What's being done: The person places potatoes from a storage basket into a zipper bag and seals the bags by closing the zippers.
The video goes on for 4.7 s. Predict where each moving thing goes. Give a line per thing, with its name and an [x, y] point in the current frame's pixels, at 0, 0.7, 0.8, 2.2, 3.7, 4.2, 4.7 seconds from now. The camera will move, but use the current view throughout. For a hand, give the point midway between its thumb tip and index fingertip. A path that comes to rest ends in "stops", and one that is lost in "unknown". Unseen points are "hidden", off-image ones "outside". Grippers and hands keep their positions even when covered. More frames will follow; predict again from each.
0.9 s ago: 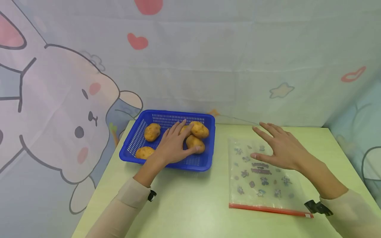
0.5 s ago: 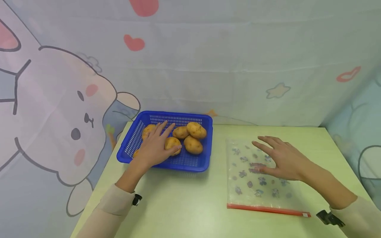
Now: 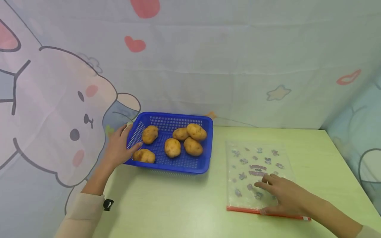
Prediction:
clear zipper bag with red zip: [262, 180] [261, 179] [261, 179] [252, 154] [232, 150] [233, 146] [240, 146]
left hand: [139, 132] [127, 136] [128, 137] [129, 138] [202, 141] [200, 132] [198, 134]
right hand: [252, 193] [260, 205] [261, 205] [236, 145] [211, 140] [223, 131] [250, 123]

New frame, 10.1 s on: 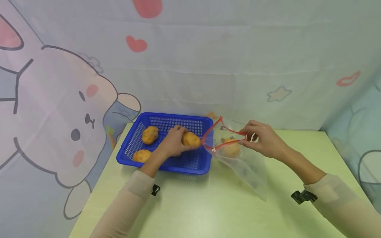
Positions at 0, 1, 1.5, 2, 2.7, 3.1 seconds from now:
clear zipper bag with red zip: [239, 157] [240, 159] [240, 158] [239, 158] [234, 150] [231, 142]
yellow potato: [191, 140] [219, 134] [218, 136] [215, 142] [220, 134] hidden
left hand: [190, 138] [216, 133] [215, 134] [200, 137] [208, 130] [210, 117]
right hand: [235, 139] [232, 138] [231, 137] [230, 138] [238, 132] [249, 124]

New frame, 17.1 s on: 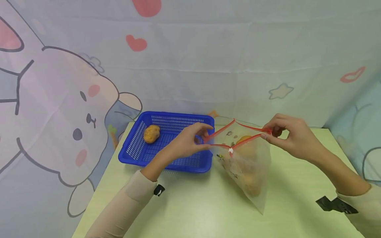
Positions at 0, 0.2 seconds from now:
left hand: [210, 136] [191, 134]

